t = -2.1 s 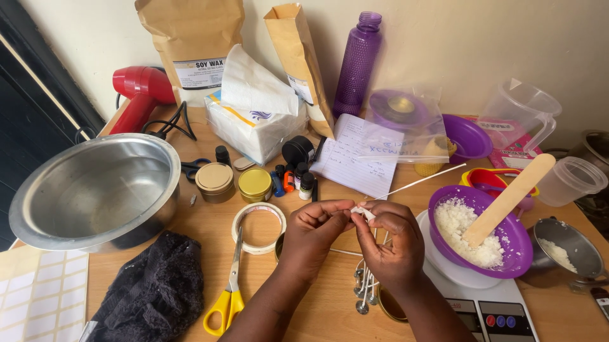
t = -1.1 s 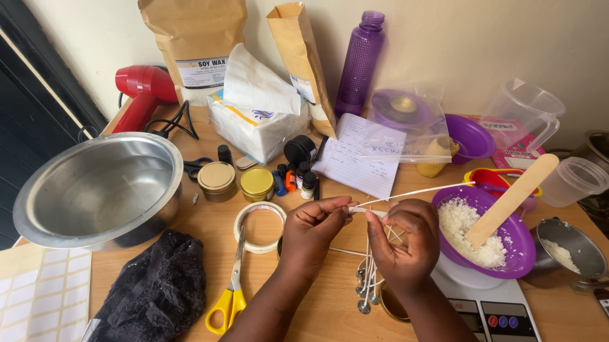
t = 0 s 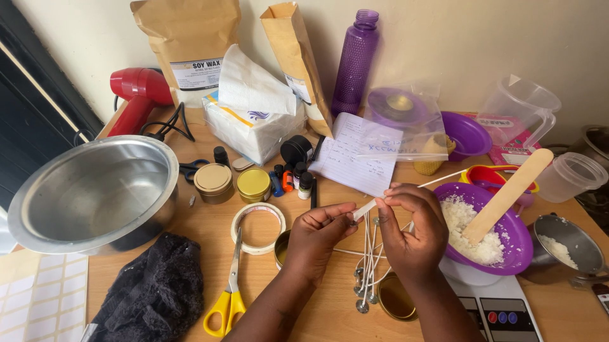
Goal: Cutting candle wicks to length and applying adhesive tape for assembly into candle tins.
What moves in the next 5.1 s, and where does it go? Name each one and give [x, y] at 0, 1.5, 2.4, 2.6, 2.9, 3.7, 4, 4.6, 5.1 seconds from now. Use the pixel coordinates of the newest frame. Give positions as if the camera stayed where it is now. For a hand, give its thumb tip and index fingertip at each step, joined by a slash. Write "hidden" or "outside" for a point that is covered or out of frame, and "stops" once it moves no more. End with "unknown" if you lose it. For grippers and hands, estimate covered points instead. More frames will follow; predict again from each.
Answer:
white candle wick with metal tab: [409, 188] [400, 187] [399, 183] [398, 181] [400, 182] [401, 182] stops
left hand: [351, 216]/[355, 206] [347, 212]/[348, 202] [349, 213]/[350, 203] [352, 216]/[354, 206] [354, 218]/[356, 207] [356, 218]/[359, 208] [357, 219]/[358, 208] [362, 221]/[362, 208] [363, 223]/[363, 210]
right hand: [380, 199]/[387, 201] [383, 201]/[388, 205] [385, 199]/[388, 200] [385, 199]/[388, 201] [386, 199]/[389, 198] [388, 199]/[394, 198] [389, 200]/[394, 199] [395, 201]/[412, 198] [397, 196]/[413, 193]

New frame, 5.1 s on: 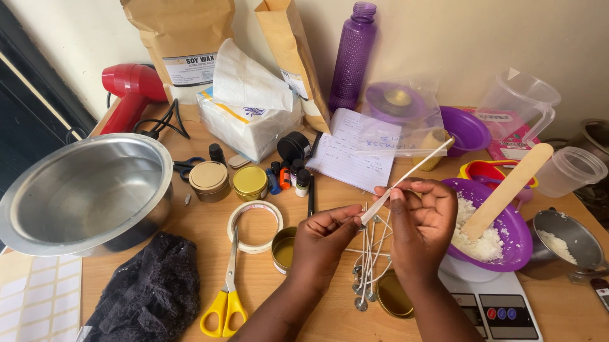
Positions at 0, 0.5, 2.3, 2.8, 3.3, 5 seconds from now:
white candle wick with metal tab: [403, 178] [401, 180] [364, 175] [356, 168] [264, 182] [354, 180]
small strip of white tape: [375, 207] [375, 209] [356, 202] [350, 197] [267, 198] [332, 188]
left hand: [361, 221]/[361, 208] [357, 220]/[365, 212] [358, 219]/[363, 221] [355, 215]/[358, 211] [277, 218]/[283, 212] [333, 191]/[329, 188]
right hand: [395, 194]/[412, 190] [396, 192]/[416, 186] [403, 194]/[389, 195] unknown

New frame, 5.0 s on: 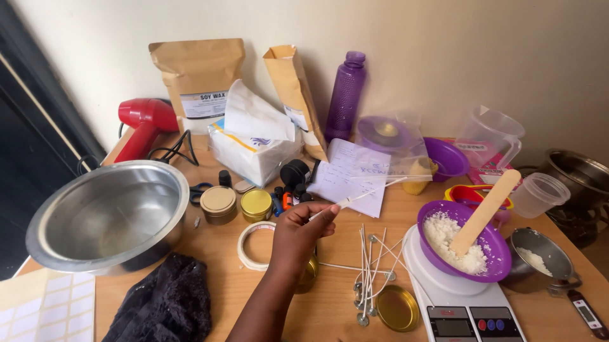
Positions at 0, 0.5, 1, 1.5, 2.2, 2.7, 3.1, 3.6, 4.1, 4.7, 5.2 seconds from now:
white candle wick with metal tab: [354, 199] [334, 187] [342, 195] [351, 209] [350, 217] [309, 187] [317, 191] [329, 200] [335, 202] stops
small strip of white tape: [335, 207] [317, 197] [321, 203] [329, 212] [327, 218] [284, 197] [291, 199] [299, 203] stops
yellow-handled scissors: hidden hidden [396, 313] [395, 215] [389, 218] [346, 228] [323, 244] [327, 240] stops
left hand: [336, 210]/[332, 208] [317, 199]/[316, 199] [324, 203]/[322, 205] [334, 211]/[331, 214] [343, 216]/[345, 217] [292, 194]/[294, 193] [302, 195]/[305, 195] [313, 199]/[316, 202] stops

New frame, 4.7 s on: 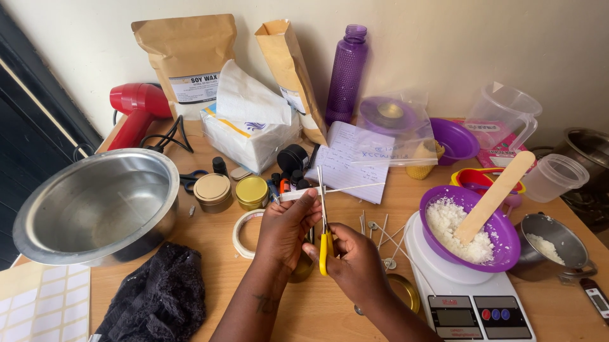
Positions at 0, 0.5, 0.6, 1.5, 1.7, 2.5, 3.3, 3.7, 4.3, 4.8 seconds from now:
white candle wick with metal tab: [330, 191] [329, 191] [329, 191] [329, 191] [322, 187] [325, 187] [329, 188] [314, 180] [331, 189] [317, 179]
small strip of white tape: [298, 195] [297, 194] [296, 195] [296, 195] [290, 193] [292, 193] [294, 194] [283, 190] [295, 194] [286, 187]
left hand: [311, 191]/[315, 195] [311, 191]/[314, 194] [311, 191]/[314, 193] [311, 190]/[313, 192] [307, 188]/[310, 189] [308, 188]/[311, 189] [308, 188]/[309, 192] [296, 184]/[298, 184] [311, 189]/[310, 196] [301, 186]/[302, 189]

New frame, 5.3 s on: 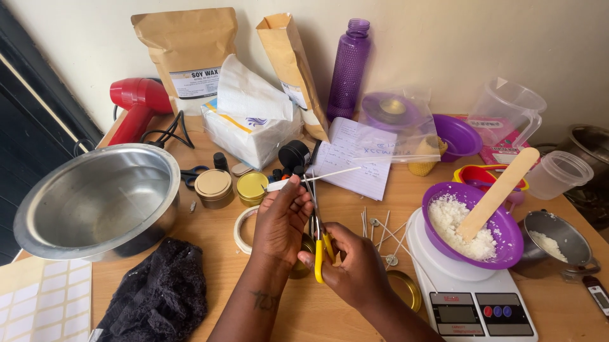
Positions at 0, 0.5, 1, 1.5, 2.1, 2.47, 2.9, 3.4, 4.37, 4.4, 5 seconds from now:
white candle wick with metal tab: [311, 179] [320, 183] [332, 194] [328, 191] [329, 194] [325, 193] [323, 197] [319, 195] [307, 193] [309, 193] [318, 190]
small strip of white tape: [282, 184] [289, 190] [299, 195] [297, 195] [299, 197] [296, 196] [302, 199] [299, 195] [304, 193] [307, 192] [316, 188]
yellow-handled scissors: [319, 235] [322, 232] [329, 226] [327, 227] [329, 227] [327, 228] [332, 225] [328, 226] [355, 215] [360, 215] [373, 216]
left hand: [295, 178]/[297, 188] [306, 183]/[308, 190] [318, 188]/[319, 197] [316, 187]/[314, 198] [318, 190]/[320, 194] [316, 188]/[316, 193] [319, 192]/[320, 195] [316, 188]/[315, 198] [320, 190]/[324, 198] [323, 191]/[327, 197] [327, 192]/[337, 197]
right hand: [302, 258]/[316, 247] [305, 253]/[312, 242] [312, 245]/[313, 239] [310, 247]/[319, 246] [313, 245]/[322, 248] [309, 247]/[322, 251] [315, 242]/[323, 247] [311, 243]/[321, 248] [330, 230]/[335, 219] [332, 228]/[341, 214] [340, 224]/[358, 192]

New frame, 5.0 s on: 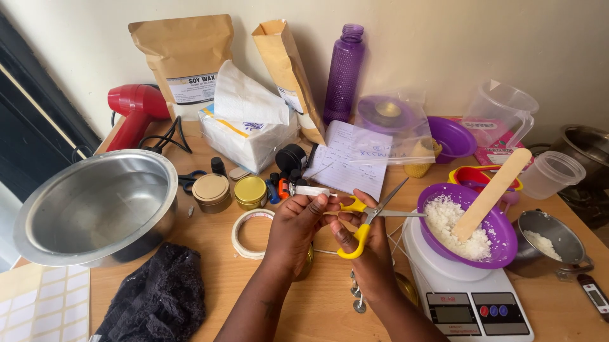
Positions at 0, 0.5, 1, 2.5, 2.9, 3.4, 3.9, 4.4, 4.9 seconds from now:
white candle wick with metal tab: [314, 193] [315, 194] [279, 193] [339, 222] [345, 212] [324, 202] [321, 202] [325, 208] [318, 259]
small strip of white tape: [312, 191] [317, 194] [282, 191] [349, 212] [356, 206] [399, 200] [343, 213] [344, 203] [328, 257]
yellow-handled scissors: [368, 218] [372, 223] [347, 204] [335, 246] stops
left hand: [323, 194]/[333, 199] [351, 238]/[350, 207] [337, 205]/[315, 200] [337, 206]/[351, 232] [347, 217]/[356, 208] [325, 211]/[342, 201] [337, 206]/[334, 199] [340, 217]/[334, 204] [338, 257]/[327, 261]
right hand: [337, 227]/[354, 194] [353, 228]/[369, 195] [341, 230]/[370, 193] [347, 222]/[346, 211] [366, 213]/[365, 208] [413, 201]/[406, 203] [337, 230]/[351, 207] [345, 231]/[364, 192] [335, 270]/[335, 254]

